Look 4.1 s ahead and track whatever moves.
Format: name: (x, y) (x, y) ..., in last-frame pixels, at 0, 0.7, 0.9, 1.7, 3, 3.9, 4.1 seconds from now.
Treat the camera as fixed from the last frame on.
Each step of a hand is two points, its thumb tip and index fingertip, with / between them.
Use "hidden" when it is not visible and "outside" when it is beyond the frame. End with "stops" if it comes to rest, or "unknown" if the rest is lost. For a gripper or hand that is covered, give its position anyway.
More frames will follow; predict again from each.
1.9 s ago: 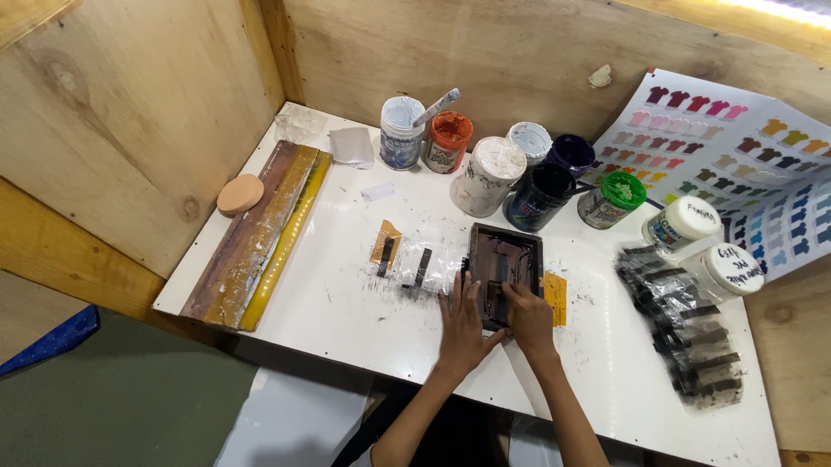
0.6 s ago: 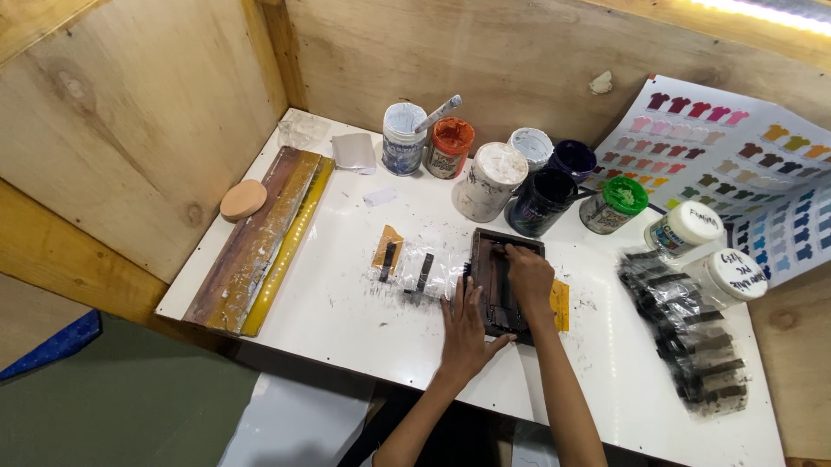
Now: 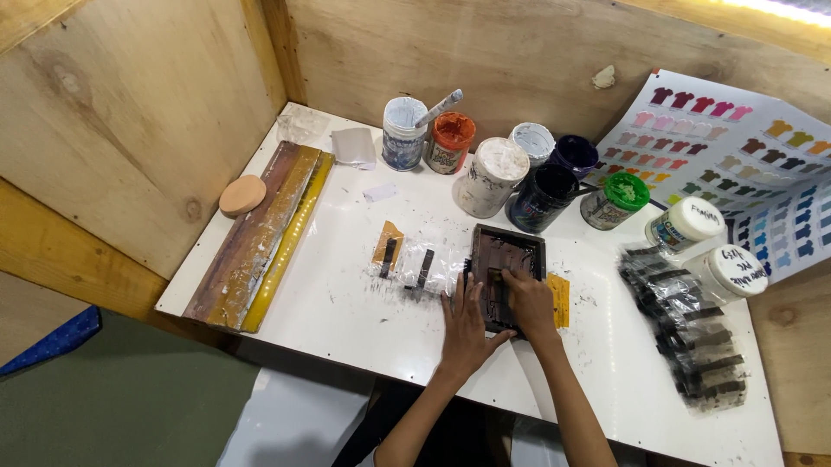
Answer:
small yellow-green squeegee: (496, 275) (497, 314) (504, 299) (507, 252) (505, 313) (503, 260) (501, 285)
right hand: (515, 284)/(502, 275) (515, 321)/(499, 312) (521, 306)/(509, 298) (522, 257)/(512, 252) (521, 314)/(509, 309) (517, 266)/(506, 257) (516, 291)/(502, 281)

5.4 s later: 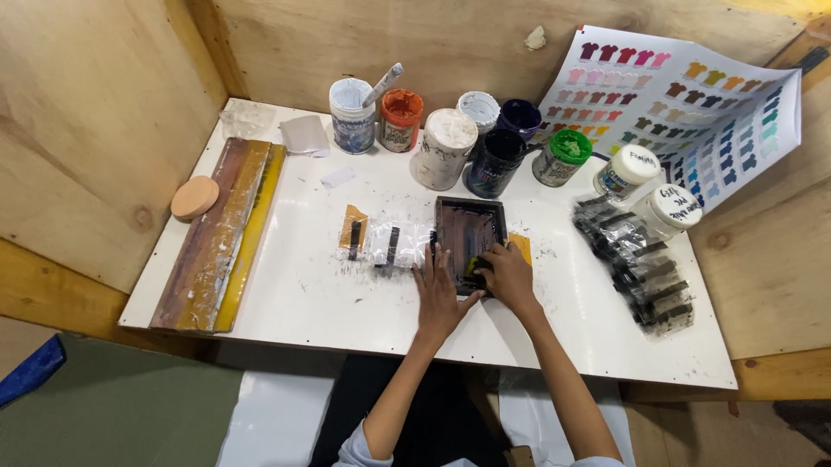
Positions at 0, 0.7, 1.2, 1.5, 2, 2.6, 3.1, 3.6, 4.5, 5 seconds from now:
small yellow-green squeegee: (476, 265) (469, 219) (471, 207) (465, 210) (464, 246) (472, 239) (473, 205) (480, 197) stops
left hand: (483, 292)/(449, 251) (485, 290)/(448, 253) (484, 288)/(449, 252) (484, 287)/(449, 252) (482, 289)/(448, 253) (483, 291)/(449, 255) (476, 291)/(445, 254) (472, 291)/(455, 279) (471, 288)/(452, 284) (470, 289)/(451, 285)
right hand: (481, 271)/(482, 258) (473, 222)/(473, 212) (478, 208)/(475, 200) (477, 214)/(472, 211) (481, 252)/(470, 246) (487, 242)/(476, 237) (482, 202)/(482, 193) (523, 219)/(530, 210) stops

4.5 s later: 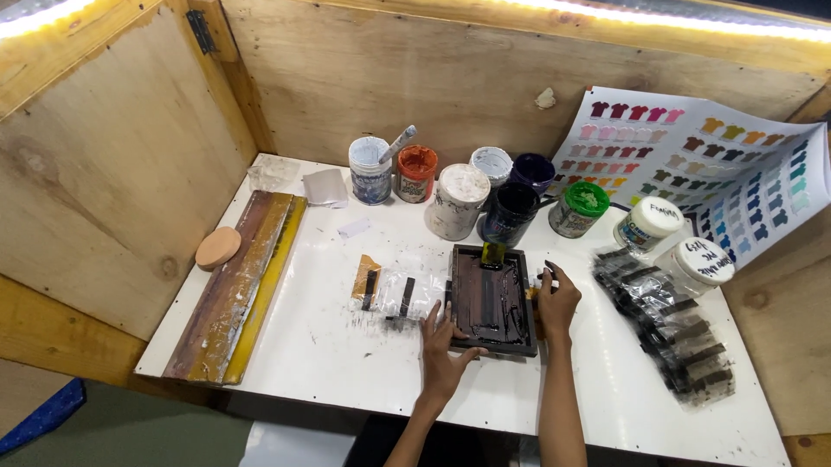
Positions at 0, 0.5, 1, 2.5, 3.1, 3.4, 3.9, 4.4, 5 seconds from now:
small black screen-printing frame: (492, 298) (495, 295) (494, 294) (499, 293) (550, 297) (562, 308) (373, 259) (286, 276) (281, 273)
small yellow-green squeegee: (492, 254) (492, 254) (492, 254) (498, 248) (549, 252) (561, 256) (380, 213) (300, 231) (302, 233)
left hand: (484, 347)/(465, 341) (484, 347)/(464, 343) (484, 347)/(465, 340) (392, 311)/(357, 286) (384, 313)/(363, 288) (365, 315)/(357, 288) (347, 314)/(323, 313) (358, 320)/(340, 313) (367, 310)/(351, 307)
right hand: (547, 272)/(548, 262) (545, 272)/(543, 264) (519, 284)/(522, 263) (520, 285)/(528, 258) (567, 297)/(573, 278) (580, 301)/(587, 277) (400, 244)/(410, 222) (316, 255)/(331, 233) (507, 283)/(505, 274)

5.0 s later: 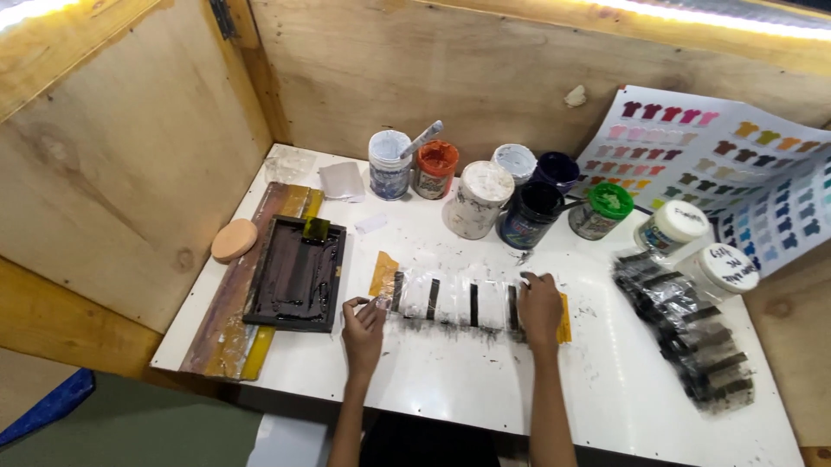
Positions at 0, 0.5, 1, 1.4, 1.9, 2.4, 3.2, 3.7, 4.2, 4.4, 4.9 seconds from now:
clear plastic sheet with black stripes: (470, 305) (486, 306) (558, 300) (727, 318) (727, 317) (711, 309) (701, 314) (709, 315) (695, 313) stops
left hand: (385, 309)/(368, 304) (392, 302)/(377, 282) (447, 283)/(441, 262) (586, 260)/(586, 242) (636, 246)/(635, 235) (639, 242)/(640, 231) (631, 247)/(640, 237) (656, 261)/(647, 244) (682, 364)/(669, 365) (682, 356)/(670, 367) (677, 365)/(674, 372)
right hand: (525, 284)/(524, 275) (525, 296)/(530, 290) (627, 322)/(630, 309) (782, 381)/(809, 378) (790, 388)/(809, 386) (773, 386)/(796, 384) (766, 387)/(795, 387) (770, 391)/(799, 394) (768, 391)/(763, 403) (770, 389)/(776, 407) (732, 402)/(746, 414)

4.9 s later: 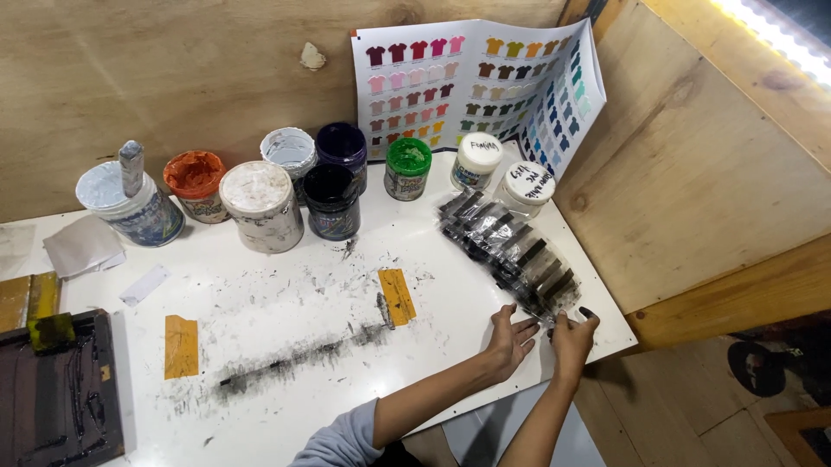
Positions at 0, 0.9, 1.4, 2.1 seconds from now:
clear plastic sheet with black stripes: (514, 250) (517, 250) (523, 252) (553, 274)
stack of black-striped plastic sheets: (510, 257) (511, 255) (518, 256) (547, 279)
left hand: (510, 306)/(515, 307) (463, 271)/(496, 272) (440, 241)/(474, 243) (464, 230)/(494, 235)
right hand: (564, 314)/(577, 318) (556, 315)/(586, 310) (567, 317)/(605, 306) (599, 343)/(624, 349)

